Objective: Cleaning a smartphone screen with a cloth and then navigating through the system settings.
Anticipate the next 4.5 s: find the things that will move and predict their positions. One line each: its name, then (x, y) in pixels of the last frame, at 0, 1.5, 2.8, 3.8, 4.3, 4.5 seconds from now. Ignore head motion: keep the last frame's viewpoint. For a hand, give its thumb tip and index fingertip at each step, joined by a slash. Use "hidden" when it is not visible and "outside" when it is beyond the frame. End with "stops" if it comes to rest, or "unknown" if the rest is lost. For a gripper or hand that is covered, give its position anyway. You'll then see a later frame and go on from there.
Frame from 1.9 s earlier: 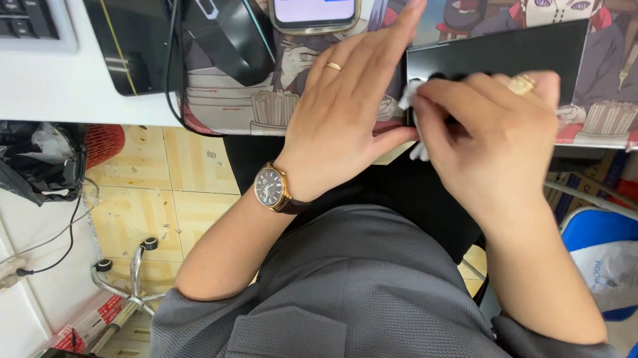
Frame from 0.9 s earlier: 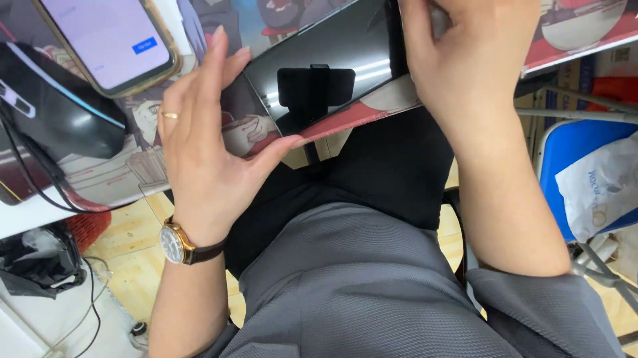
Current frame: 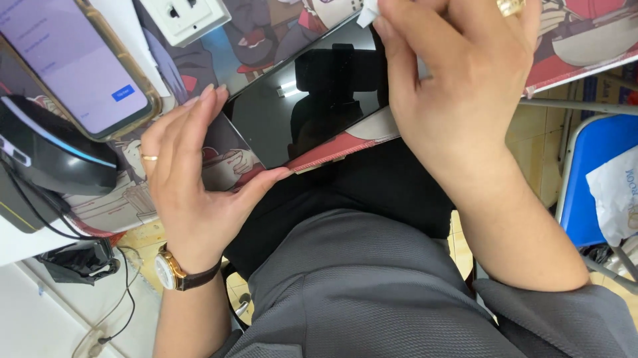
green Samsung smartphone: (314, 92) (317, 100) (302, 76) (299, 96) (322, 71) (333, 73)
white cleaning cloth: (369, 12) (265, 158) (383, 17) (278, 46) (361, 33) (271, 111)
left hand: (292, 170)/(207, 93) (303, 177)/(222, 107) (306, 163)/(152, 92) (305, 169)/(154, 101) (307, 167)/(172, 90) (307, 187)/(176, 95)
right hand: (391, 7)/(384, 20) (275, 151)/(273, 160) outside/(421, 14) (310, 40)/(276, 52) (377, 46)/(364, 41) (293, 126)/(281, 113)

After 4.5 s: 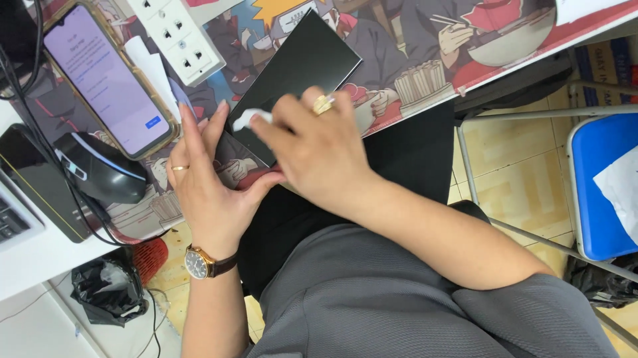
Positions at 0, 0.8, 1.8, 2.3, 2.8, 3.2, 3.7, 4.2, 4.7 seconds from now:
green Samsung smartphone: (294, 87) (268, 108) (266, 108) (266, 105) (280, 86) (281, 77) (283, 69) (269, 99) (287, 86)
white cleaning cloth: (251, 119) (243, 87) (249, 89) (286, 73) (261, 156) (308, 65) outside (382, 62) (398, 48)
left hand: (287, 180)/(182, 111) (293, 177)/(177, 118) (287, 183)/(186, 122) (283, 181)/(202, 117) (282, 181)/(219, 114) (292, 157)/(224, 99) (300, 143)/(225, 97) (268, 158)/(200, 104) (334, 98)/(300, 17)
right hand: (271, 131)/(258, 119) (256, 85)/(245, 82) (261, 89)/(247, 85) (299, 78)/(287, 73) (285, 149)/(261, 153) (337, 61)/(308, 69) outside (394, 52)/(383, 43) (414, 20)/(409, 12)

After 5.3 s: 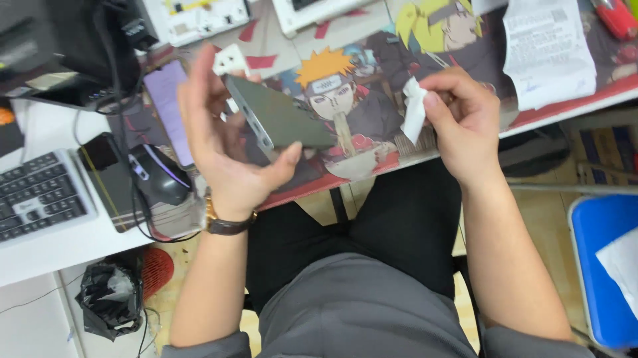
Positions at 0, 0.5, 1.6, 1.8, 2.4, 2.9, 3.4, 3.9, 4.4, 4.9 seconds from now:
green Samsung smartphone: (277, 117) (247, 172) (308, 153) (301, 153) (285, 154) (283, 154) (287, 151) (294, 142) (292, 142) (310, 139)
white cleaning cloth: (414, 107) (288, 228) (350, 149) (317, 166) (261, 174) (285, 150) (274, 143) (259, 143) (278, 139) (378, 117)
left hand: (300, 142)/(215, 62) (259, 203)/(196, 154) (299, 200)/(262, 156) (301, 200)/(247, 146) (297, 195)/(225, 140) (304, 198)/(221, 138) (291, 175)/(238, 137) (286, 170)/(280, 152) (293, 167)/(273, 151) (300, 169)/(280, 150)
right hand: (426, 94)/(421, 89) (294, 218)/(287, 218) (359, 141)/(359, 139) (318, 161)/(317, 159) (260, 162)/(268, 165) (289, 137)/(280, 136) (279, 133)/(273, 134) (266, 127)/(259, 143) (288, 129)/(273, 139) (388, 100)/(369, 109)

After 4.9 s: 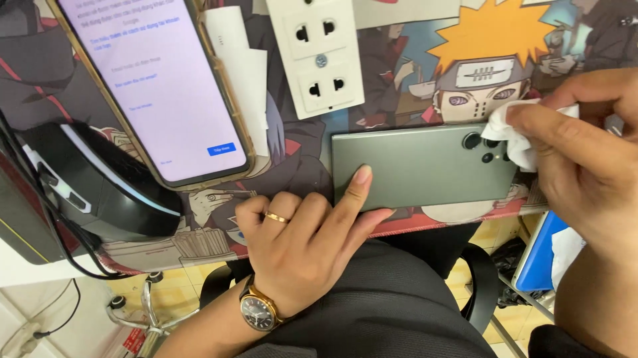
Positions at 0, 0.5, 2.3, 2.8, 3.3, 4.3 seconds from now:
green Samsung smartphone: (427, 166) (430, 176) (425, 175) (420, 183) (420, 177) (415, 178)
white cleaning cloth: (518, 129) (499, 124) hidden (500, 203) (518, 158) (483, 177)
left hand: (391, 208)/(364, 173) (396, 219)/(373, 162) (380, 222)/(362, 155) (375, 227)/(353, 163) (375, 225)/(349, 160) (365, 229)/(353, 162)
right hand: (548, 105)/(512, 111) (519, 117)/(523, 122) unknown

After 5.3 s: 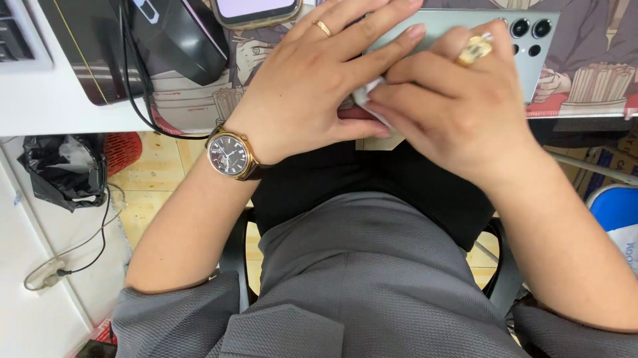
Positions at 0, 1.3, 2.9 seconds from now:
green Samsung smartphone: (454, 55) (457, 57) (462, 34)
white cleaning cloth: (367, 94) (518, 11) (424, 94)
left hand: (393, 134)/(423, 33) (406, 97)/(426, 29) (411, 88)/(423, 32)
right hand: (363, 86)/(382, 102) (509, 6)/(511, 8) (441, 82)/(477, 98)

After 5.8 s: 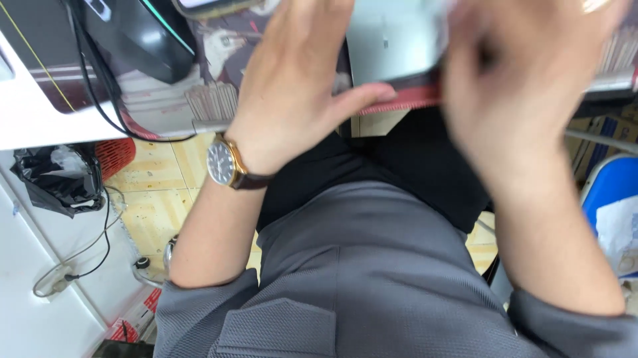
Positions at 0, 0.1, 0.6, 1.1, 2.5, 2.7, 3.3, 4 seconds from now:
green Samsung smartphone: (424, 30) (452, 22) outside outside outside outside outside outside
white cleaning cloth: hidden (373, 51) (384, 28) outside outside outside outside outside
left hand: (395, 90)/outside (394, 94)/outside (406, 95)/outside (410, 71)/outside (412, 69)/outside (412, 71)/outside (503, 63)/outside (506, 50)/outside

